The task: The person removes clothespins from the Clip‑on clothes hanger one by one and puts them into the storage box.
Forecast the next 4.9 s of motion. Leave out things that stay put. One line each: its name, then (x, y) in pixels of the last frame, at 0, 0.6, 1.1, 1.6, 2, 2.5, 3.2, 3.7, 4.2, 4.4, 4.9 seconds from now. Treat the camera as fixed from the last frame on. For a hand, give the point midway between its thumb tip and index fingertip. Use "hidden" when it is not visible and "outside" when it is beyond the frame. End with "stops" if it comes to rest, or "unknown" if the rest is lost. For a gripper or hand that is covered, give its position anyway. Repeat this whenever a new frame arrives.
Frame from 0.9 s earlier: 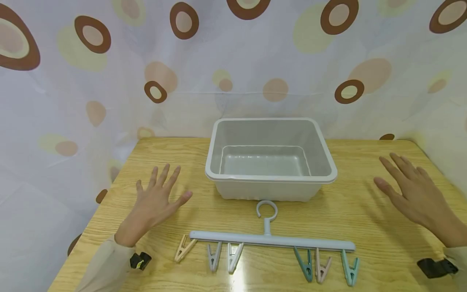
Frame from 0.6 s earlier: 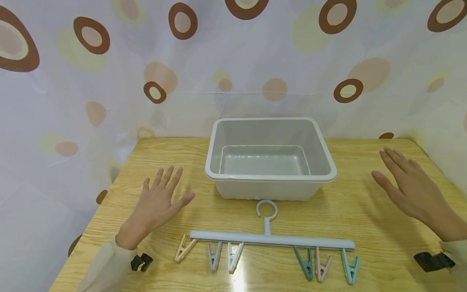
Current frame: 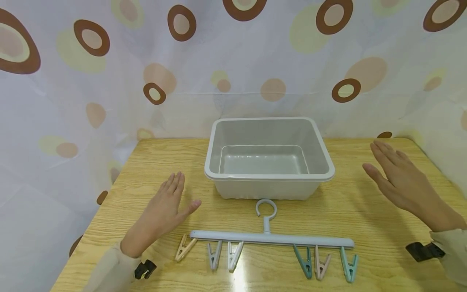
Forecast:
left hand: (198, 186) (206, 195) (213, 200) (221, 199) (228, 202) (238, 213) (252, 222) (256, 232) (258, 235) (260, 235) (258, 231)

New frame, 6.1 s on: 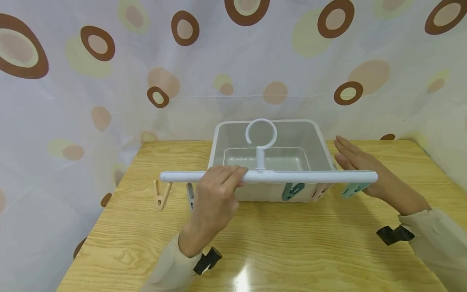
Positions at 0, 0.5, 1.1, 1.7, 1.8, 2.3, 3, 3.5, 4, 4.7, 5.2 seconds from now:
pale blue clip-on clothes hanger: (260, 176) (265, 164) (267, 161) (262, 163) (263, 163) (261, 165) (261, 166) (259, 163) (260, 165) (257, 168) (252, 166)
light teal clothespin: (355, 189) (360, 177) (360, 177) (368, 185) (372, 183) (383, 185) (378, 187) (375, 193) (386, 188) (373, 166) (351, 140)
pink clothespin: (320, 191) (326, 178) (329, 177) (324, 179) (323, 179) (319, 182) (319, 184) (318, 179) (320, 182) (315, 185) (310, 184)
dark teal clothespin: (292, 191) (296, 179) (299, 177) (294, 180) (294, 180) (289, 182) (293, 183) (288, 178) (289, 180) (286, 183) (281, 183)
left hand: (249, 172) (253, 161) (255, 157) (249, 160) (249, 160) (248, 162) (246, 165) (246, 163) (247, 164) (243, 166) (239, 164)
right hand: (337, 149) (355, 162) (350, 180) (356, 184) (359, 183) (370, 182) (367, 188) (365, 192) (376, 188) (366, 168) (343, 147)

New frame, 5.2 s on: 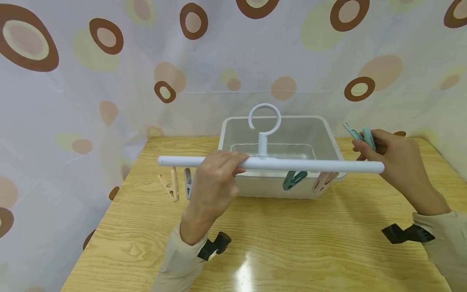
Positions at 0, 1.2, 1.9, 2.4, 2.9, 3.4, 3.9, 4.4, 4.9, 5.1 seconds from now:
pale blue clip-on clothes hanger: (263, 162) (257, 163) (257, 163) (263, 163) (267, 159) (268, 159) (269, 158) (271, 157) stops
light teal clothespin: (363, 137) (321, 117) hidden hidden hidden hidden hidden hidden hidden hidden
pink clothespin: (324, 181) (318, 181) (318, 182) (326, 181) (329, 178) (329, 177) (330, 177) (332, 176) (336, 177) (339, 180)
dark teal clothespin: (293, 179) (288, 179) (288, 180) (294, 180) (298, 176) (299, 176) (300, 176) (301, 175) (304, 175) (305, 177)
left hand: (249, 160) (243, 161) (243, 160) (247, 160) (251, 157) (253, 156) (255, 155) (256, 154) stops
right hand: (356, 145) (317, 122) (315, 113) (337, 118) (361, 126) (381, 135) (405, 149) (405, 169) (387, 183) (370, 186)

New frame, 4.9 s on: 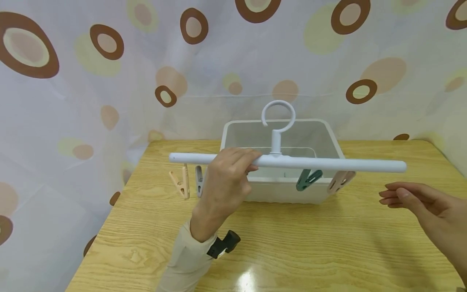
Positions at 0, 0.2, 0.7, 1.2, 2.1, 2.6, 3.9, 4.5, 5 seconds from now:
pale blue clip-on clothes hanger: (276, 161) (276, 163) (278, 165) (274, 166) (281, 177) (275, 173) (279, 176) (279, 178) (278, 181)
pink clothespin: (340, 182) (342, 185) (343, 189) (346, 187) (369, 195) (377, 203) (323, 117) (319, 109) (310, 102)
dark teal clothespin: (307, 180) (308, 182) (309, 186) (305, 186) (312, 202) (307, 195) (309, 198) (308, 200) (307, 203)
left hand: (260, 158) (261, 160) (263, 164) (260, 167) (266, 178) (261, 174) (266, 176) (264, 179) (262, 180)
right hand: (391, 187) (374, 190) (350, 190) (340, 190) (366, 197) (373, 202) (330, 131) (325, 121) (318, 112)

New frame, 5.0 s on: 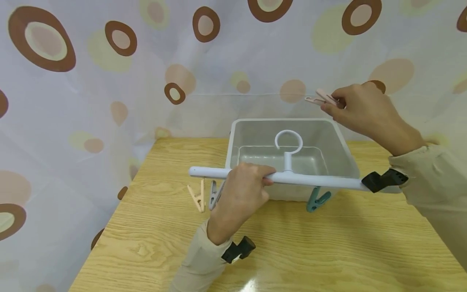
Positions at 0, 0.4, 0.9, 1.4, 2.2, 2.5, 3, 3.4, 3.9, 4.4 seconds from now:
pink clothespin: (325, 100) (313, 100) (303, 109) (301, 165) stops
dark teal clothespin: (317, 200) (322, 207) (323, 210) (320, 208) (321, 204) (320, 200) (319, 197) (316, 194) (318, 191) (321, 196)
right hand: (329, 111) (318, 111) (307, 118) (309, 117) (318, 106) (322, 109) (329, 126) (340, 163) (325, 214) (316, 208)

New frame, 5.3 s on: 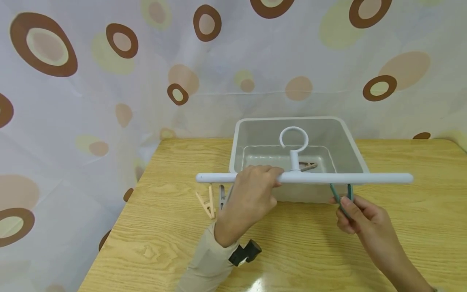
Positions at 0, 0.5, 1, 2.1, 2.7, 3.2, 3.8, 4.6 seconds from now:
pale blue clip-on clothes hanger: (296, 177) (293, 183) (302, 184) (293, 178) (298, 180) (297, 182) (296, 189) (298, 197)
dark teal clothespin: (344, 201) (352, 203) (366, 205) (362, 210) (363, 208) (371, 197) (374, 182) (369, 162)
left hand: (281, 180) (275, 188) (282, 187) (279, 184) (282, 185) (280, 188) (278, 194) (279, 202)
right hand: (337, 202) (344, 204) (362, 213) (362, 214) (363, 210) (371, 200) (374, 185) (370, 166)

